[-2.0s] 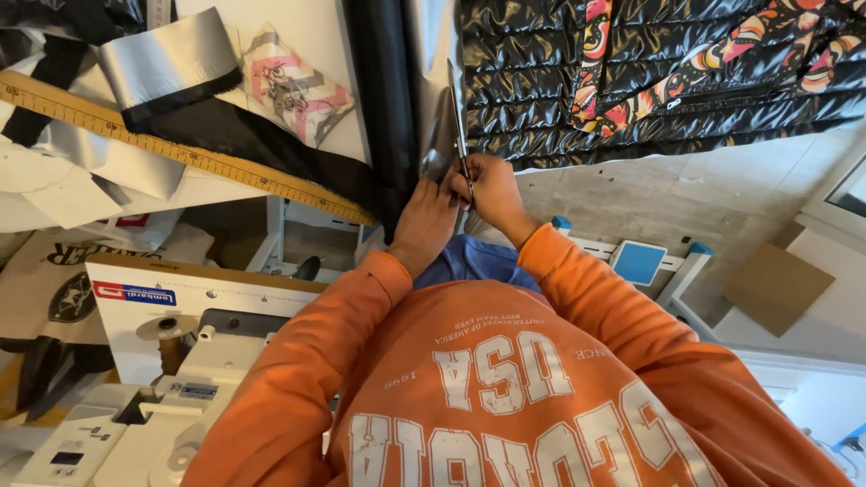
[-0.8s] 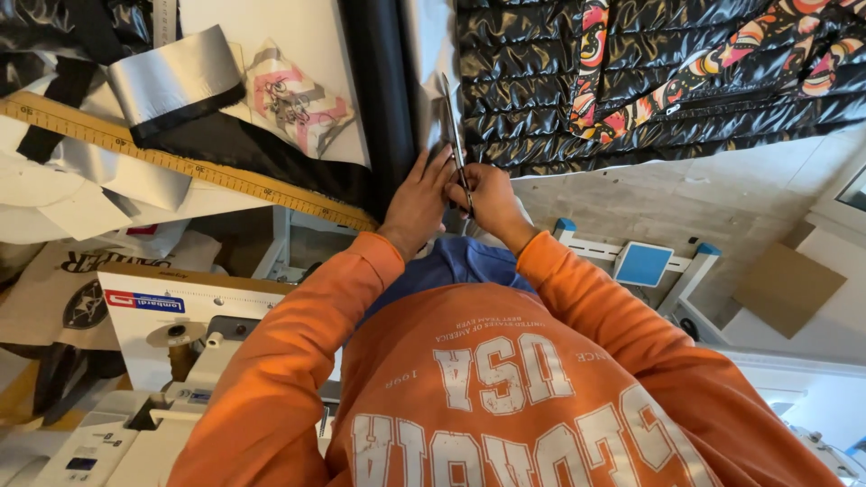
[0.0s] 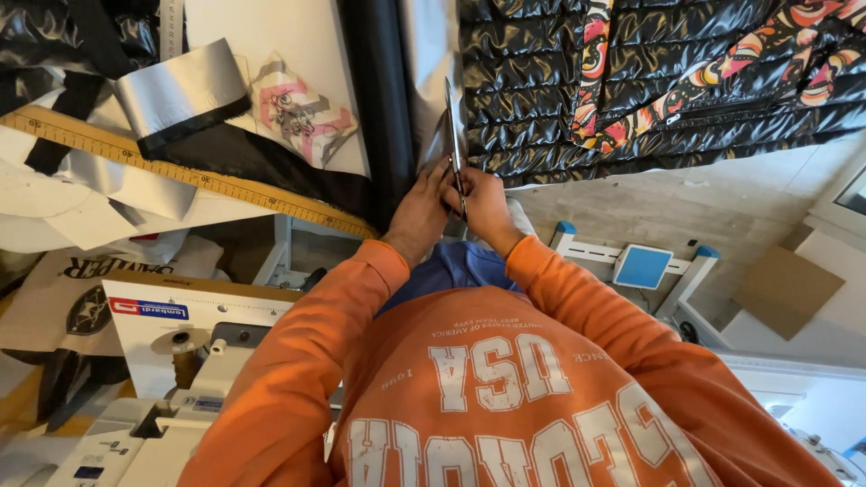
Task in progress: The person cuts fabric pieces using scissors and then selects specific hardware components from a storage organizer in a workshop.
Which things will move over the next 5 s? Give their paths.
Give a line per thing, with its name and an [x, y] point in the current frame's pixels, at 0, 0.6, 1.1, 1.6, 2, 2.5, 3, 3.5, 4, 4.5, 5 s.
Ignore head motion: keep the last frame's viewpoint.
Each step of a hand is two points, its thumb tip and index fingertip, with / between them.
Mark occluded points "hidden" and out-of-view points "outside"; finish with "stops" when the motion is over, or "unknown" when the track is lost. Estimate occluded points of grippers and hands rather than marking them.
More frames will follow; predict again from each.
large metal tailor's shears with black handles: [455, 156] [453, 121] [440, 38] outside outside [460, 125] [723, 218] outside outside outside outside
left hand: [444, 211]/[440, 194] [447, 207]/[456, 186] [447, 202]/[460, 178] [446, 210]/[453, 186] [448, 210]/[456, 182] [446, 202]/[449, 179] [473, 174]/[464, 180] [740, 178]/[723, 181] outside outside outside
right hand: [445, 187]/[454, 190] [441, 155]/[450, 157] [426, 77]/[440, 86] outside outside [463, 162]/[476, 163] [700, 246]/[697, 251] [844, 269]/[835, 270] outside outside outside

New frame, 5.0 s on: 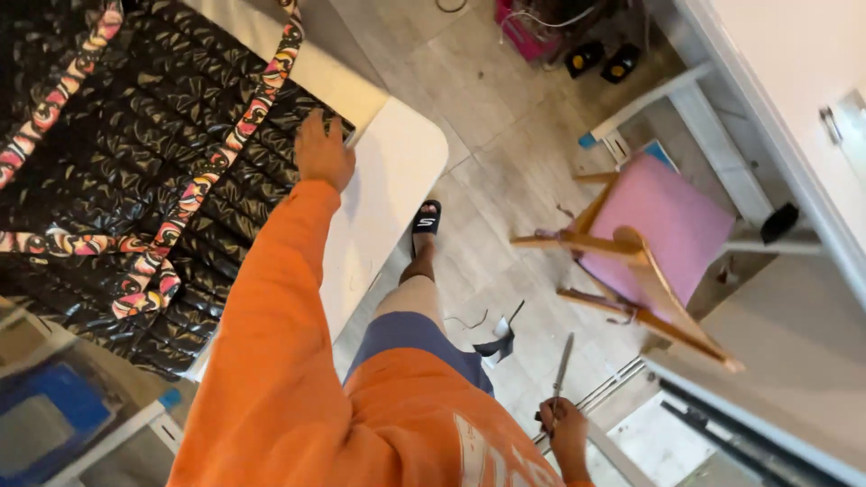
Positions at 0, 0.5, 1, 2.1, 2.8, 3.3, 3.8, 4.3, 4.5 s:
large metal tailor's shears with black handles: [558, 388] [549, 233] [523, 120] [409, 145] [395, 151] [390, 150] stops
left hand: [347, 147]/[334, 119] [337, 32]/[317, 43] [205, 161]/[181, 191] [347, 132]/[339, 125] [334, 143]/[302, 119] stops
right hand: [545, 410]/[542, 408] [545, 259]/[548, 258] [537, 139]/[540, 140] [421, 165]/[423, 166] [401, 169]/[406, 168] [400, 167]/[405, 167] [394, 172]/[398, 173] stops

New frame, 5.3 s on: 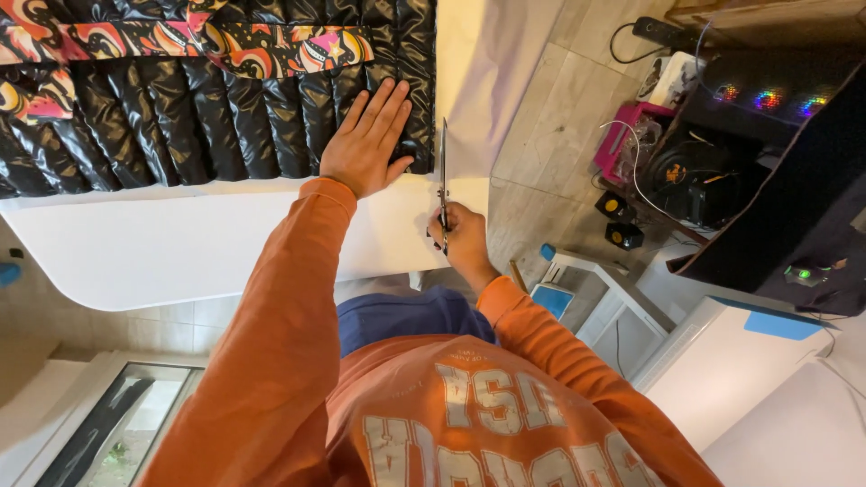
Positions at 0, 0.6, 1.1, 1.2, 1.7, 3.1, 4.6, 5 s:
large metal tailor's shears with black handles: [442, 192] [444, 175] [443, 162] [442, 155] [447, 136] outside outside outside
left hand: [415, 157]/[410, 101] [418, 173]/[410, 97] stops
right hand: [433, 213]/[438, 229] [431, 200]/[434, 213] [429, 192]/[431, 197] [428, 188]/[430, 193] [434, 170]/[435, 168] outside outside outside

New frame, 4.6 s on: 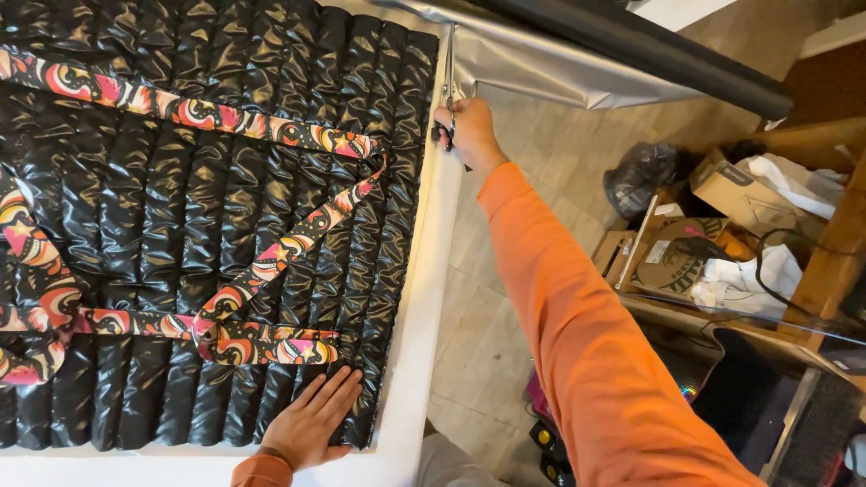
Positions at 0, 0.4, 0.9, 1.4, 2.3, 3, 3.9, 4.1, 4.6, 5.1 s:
large metal tailor's shears with black handles: [449, 91] [452, 84] [425, 315] [441, 399] outside [405, 466] [393, 464] [509, 449] [677, 430] [799, 321]
black quilted bag panel with colorful straps: [189, 223] [189, 223] [189, 223] [189, 223] [209, 202] [220, 184] [202, 201] stops
left hand: [356, 448]/[361, 386] [356, 450]/[362, 386] [354, 446]/[362, 383] [353, 463]/[356, 396] outside outside outside/[413, 469] outside/[521, 462] outside/[689, 445] [818, 371]/[800, 342]
right hand: [438, 116]/[448, 120] [441, 108]/[452, 111] [414, 346]/[422, 347] [434, 441]/[448, 406] outside outside/[406, 477] outside outside/[535, 477] [654, 469]/[665, 429] [748, 345]/[750, 324]

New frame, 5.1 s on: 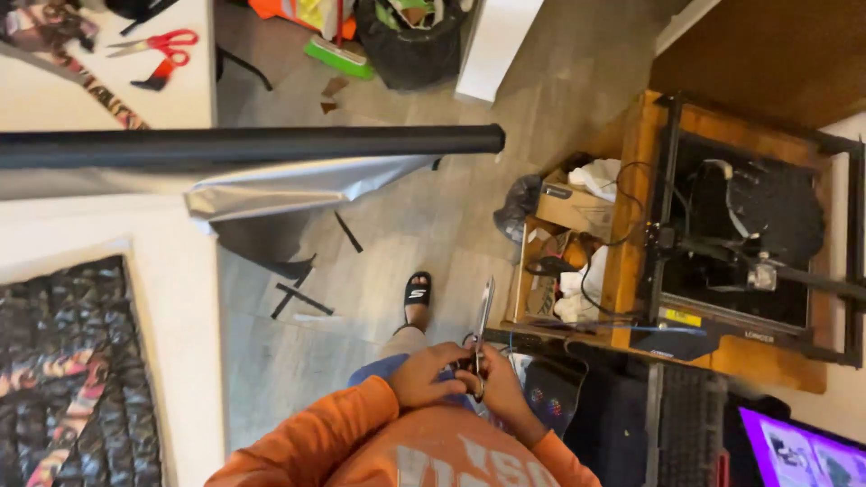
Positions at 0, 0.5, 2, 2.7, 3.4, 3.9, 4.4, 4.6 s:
large metal tailor's shears with black handles: [479, 340] [553, 152] [161, 270] [164, 291] stops
long roll of black and silver fabric: [189, 146] [189, 146] [149, 160] [147, 182] [129, 179] [141, 107] outside outside
left hand: [467, 393]/[472, 364] [472, 200]/[464, 201] [181, 278]/[163, 281] [109, 151]/[87, 197] [117, 138]/[98, 150] [252, 71]/[213, 59] outside outside
right hand: [456, 378]/[462, 355] [533, 177]/[537, 171] [311, 149]/[313, 128] [279, 189]/[263, 150] [329, 178]/[307, 147] [346, 115]/[334, 60] outside outside

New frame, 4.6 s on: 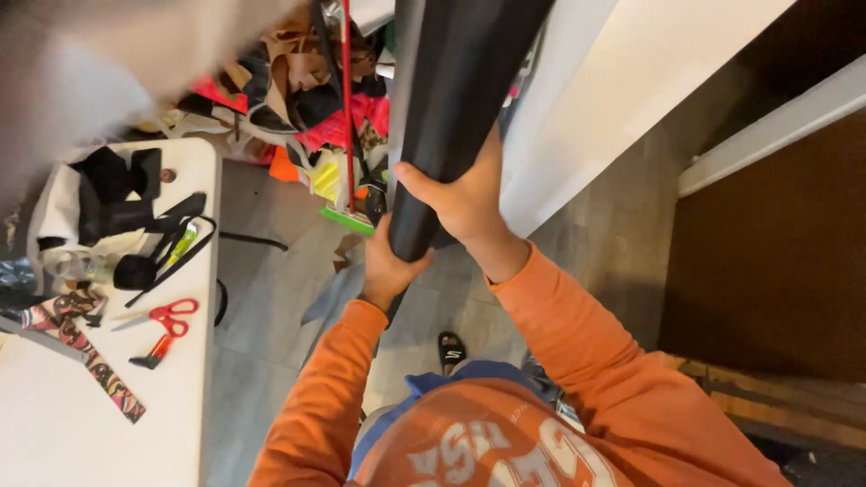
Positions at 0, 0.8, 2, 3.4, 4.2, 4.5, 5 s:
long roll of black and silver fabric: [447, 115] [534, 35] [540, 63] [508, 61] [544, 17] [539, 1] [548, 13]
left hand: [432, 255]/[401, 215] [436, 276]/[427, 267] [383, 368]/[372, 360] [366, 406]/[357, 397] [367, 430]/[358, 422] [369, 436]/[360, 426] [376, 436]/[365, 428]
right hand: [407, 169]/[460, 101] [492, 54]/[540, 36] [516, 37]/[540, 40] outside outside outside outside

